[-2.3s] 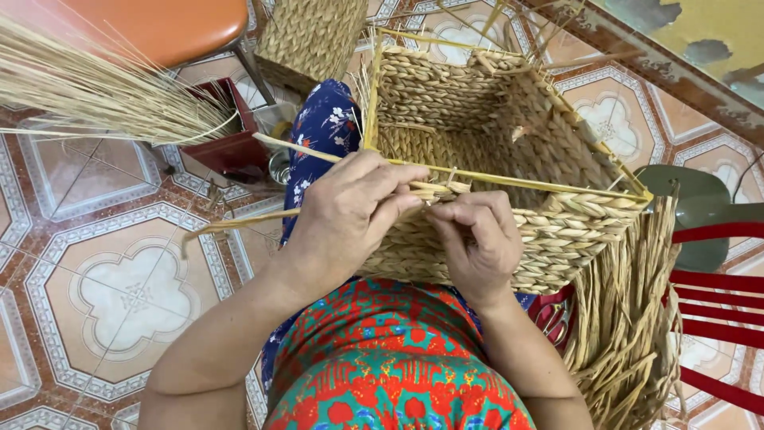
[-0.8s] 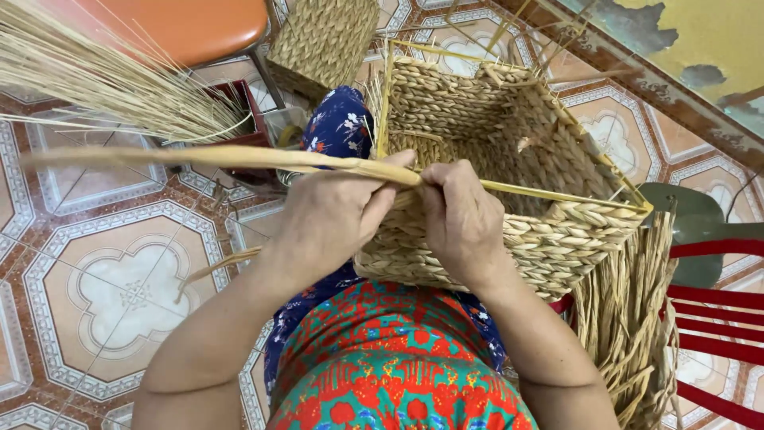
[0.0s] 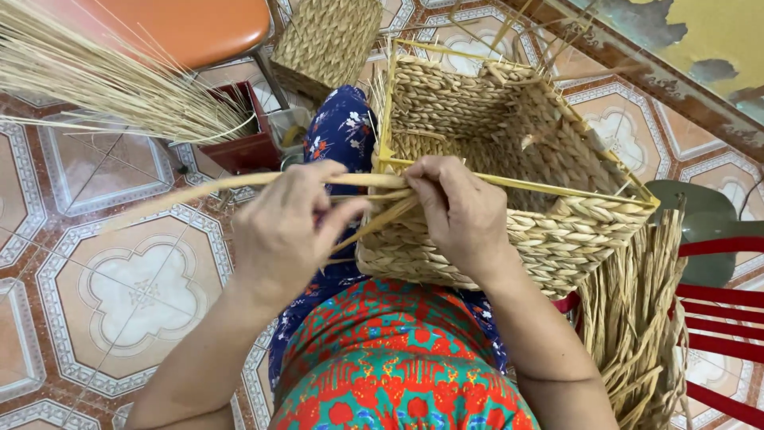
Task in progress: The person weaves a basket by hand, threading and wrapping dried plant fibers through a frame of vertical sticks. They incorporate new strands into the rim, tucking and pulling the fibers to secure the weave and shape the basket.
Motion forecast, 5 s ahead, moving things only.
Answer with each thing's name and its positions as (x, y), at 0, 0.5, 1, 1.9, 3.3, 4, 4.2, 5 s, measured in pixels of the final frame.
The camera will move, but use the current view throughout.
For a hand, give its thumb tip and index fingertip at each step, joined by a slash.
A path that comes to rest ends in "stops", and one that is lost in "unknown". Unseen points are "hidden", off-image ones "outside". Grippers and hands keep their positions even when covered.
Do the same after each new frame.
rectangular woven basket: (495, 173) (495, 174) (498, 178) (510, 180) stops
thick pale fiber strand: (245, 180) (240, 234) (248, 166) (312, 267) (333, 276) stops
long tapered fiber strand: (376, 222) (217, 239) (371, 193) (324, 157) (307, 275) (311, 270) (310, 279) (326, 282)
left hand: (366, 207)/(336, 170) (371, 201)/(361, 191) (369, 206)/(361, 183) (388, 165)/(401, 159) (368, 159)/(374, 158) (353, 159)/(358, 160) (375, 161)/(368, 147) (332, 138)/(341, 143)
right hand: (414, 177)/(418, 168) (387, 203)/(388, 180) (402, 176)/(404, 163) (414, 210)/(409, 167) (555, 205)/(542, 205) (549, 211)/(535, 211) (547, 213)/(534, 213) (543, 212)/(529, 215)

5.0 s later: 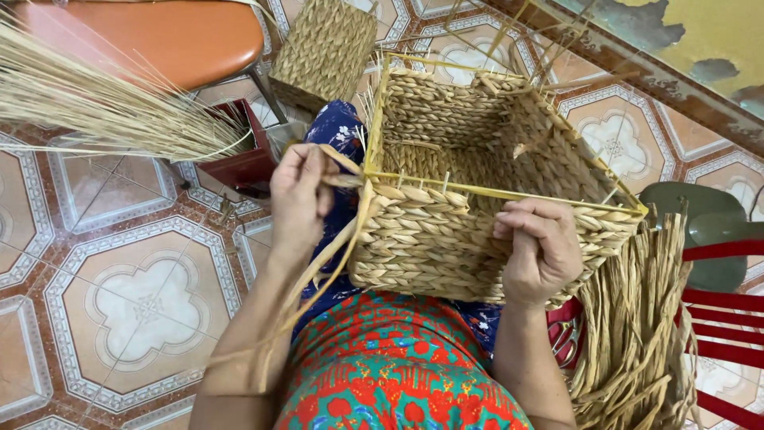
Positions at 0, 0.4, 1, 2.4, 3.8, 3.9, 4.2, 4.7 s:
rectangular woven basket: (483, 182) (480, 185) (476, 180) (498, 176) (458, 181) (461, 180) (445, 181) (454, 179)
thick pale fiber strand: (298, 287) (298, 287) (298, 287) (310, 210) (557, 212) (565, 215) (613, 173) (748, 150)
long tapered fiber strand: (316, 293) (387, 323) (226, 176) (224, 174) (463, 252) (469, 250) (497, 242) (519, 238)
left hand: (315, 153)/(325, 157) (318, 177)/(325, 181) (170, 153)/(194, 148) (384, 177)/(383, 177) (319, 136)/(316, 140) (323, 135)/(318, 138) (450, 153)/(457, 146) (605, 198)/(601, 181)
right hand: (521, 214)/(507, 217) (519, 217)/(506, 220) (519, 211)/(511, 203) (387, 172)/(391, 154) (602, 208)/(615, 189) (605, 207)/(617, 190) (607, 197)/(614, 192) (618, 200)/(621, 196)

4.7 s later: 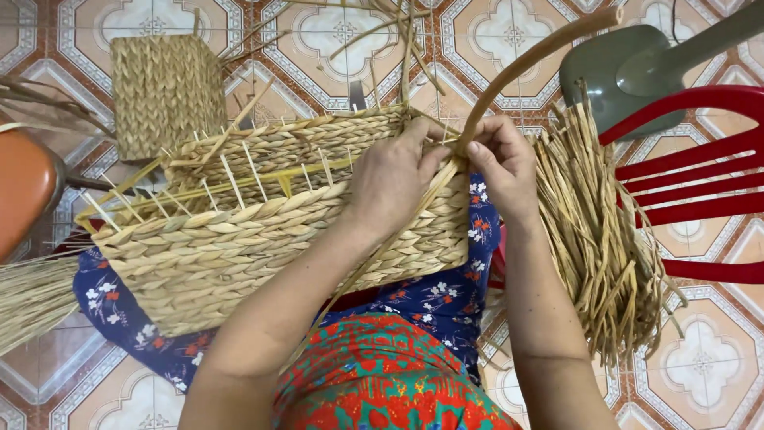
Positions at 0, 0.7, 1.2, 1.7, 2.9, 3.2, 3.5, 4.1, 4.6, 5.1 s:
thick pale fiber strand: (519, 66) (413, 170) (407, 167) (425, 136) (405, 165) (388, 167) (388, 142) (379, 181) (357, 173) (393, 168)
long tapered fiber strand: (388, 239) (406, 223) (408, 181) (360, 229) (223, 232) (218, 243) (216, 240) (214, 289) (218, 291) (219, 267)
left hand: (447, 155)/(438, 137) (402, 185)/(393, 173) (405, 182)/(404, 179) (410, 154)/(421, 139) (386, 210)/(381, 182) (375, 177)/(366, 161) (404, 183)/(393, 171) (405, 192)/(400, 182) (374, 196)/(358, 190) (375, 180)/(375, 167)
right hand: (469, 143)/(472, 135) (445, 150)/(445, 144) (430, 185)/(422, 154) (434, 150)/(436, 135) (461, 134)/(452, 134) (408, 168)/(405, 150) (415, 158)/(417, 147) (405, 160)/(402, 151) (404, 151)/(403, 145) (430, 134)/(421, 127)

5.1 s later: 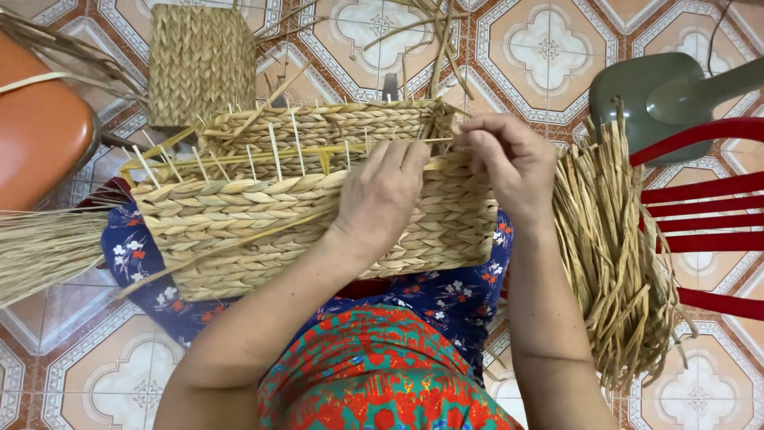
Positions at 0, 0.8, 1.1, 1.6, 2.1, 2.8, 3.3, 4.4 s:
thick pale fiber strand: (439, 161) (414, 153) (419, 177) (393, 166) (373, 135) (375, 163) (364, 156) (364, 156)
long tapered fiber strand: (257, 236) (273, 178) (272, 207) (231, 210) (237, 219) (240, 249) (309, 233) (309, 233)
left hand: (417, 171)/(421, 158) (415, 157)/(401, 159) (420, 182)/(421, 170) (383, 201)/(372, 166) (343, 145)/(347, 125) (381, 174)/(371, 157) (323, 184)/(307, 165) (279, 234)/(272, 224)
right hand: (476, 133)/(469, 125) (436, 149)/(438, 139) (429, 152)/(424, 142) (421, 148)/(424, 141) (403, 158)/(408, 146) (402, 164)/(395, 152) (513, 157)/(510, 145) (612, 188)/(613, 187)

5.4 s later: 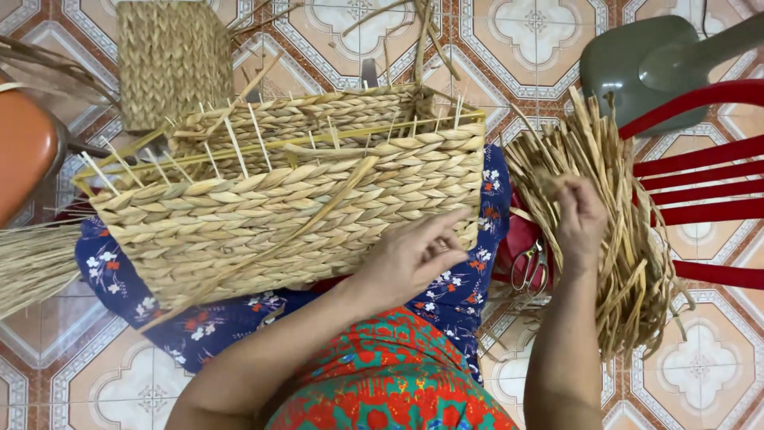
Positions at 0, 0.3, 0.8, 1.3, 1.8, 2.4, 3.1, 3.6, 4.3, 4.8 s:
rectangular woven basket: (292, 197) (292, 197) (292, 197) (292, 197) (309, 199) stops
thick pale fiber strand: (328, 152) (328, 152) (328, 152) (328, 152) (384, 155) (389, 159) hidden hidden hidden hidden
long tapered fiber strand: (292, 236) (292, 236) (292, 236) (292, 236) (377, 191) (386, 187) (390, 180) (346, 183) (380, 169) (204, 192)
long wide fiber strand: (552, 185) (519, 215) (426, 218) (311, 221) (165, 224) (163, 216) (209, 236) (166, 242) (272, 228) (324, 213)
left hand: (461, 256)/(465, 207) (507, 225)/(509, 201) unknown
right hand: (564, 186)/(557, 183) (524, 222)/(524, 206) (561, 222)/(552, 219) (515, 152)/(507, 148) (403, 159)/(407, 153) (400, 178)/(408, 173) (383, 136)/(389, 131) (362, 158)/(360, 140) (382, 137)/(378, 131) (359, 147)/(355, 140)

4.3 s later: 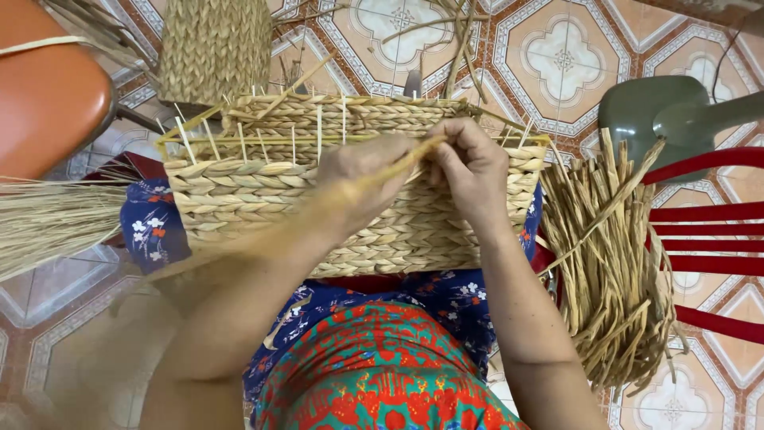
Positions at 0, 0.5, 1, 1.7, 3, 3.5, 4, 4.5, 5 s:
long tapered fiber strand: (412, 173) (235, 171) (232, 171) (223, 228) (201, 226) (210, 180) (370, 174) (240, 269) (242, 280)
long wide fiber strand: (310, 215) (366, 208) (182, 188) (313, 46) (196, 264) (253, 53) (272, 55) (283, 149) (309, 192)
left hand: (418, 161)/(417, 155) (351, 166)/(338, 162) (372, 174)/(376, 155) (387, 160)/(371, 164) (350, 170)/(341, 151) (357, 176)/(348, 164) (370, 146)/(351, 129) (387, 163)/(381, 152) (379, 161)/(378, 147)
right hand: (432, 143)/(429, 136) (411, 149)/(409, 142) (420, 153)/(416, 133) (408, 148)/(412, 129) (408, 141)/(406, 131) (375, 145)/(379, 127) (406, 172)/(378, 146) (406, 54)/(396, 55) (390, 140)/(377, 138)

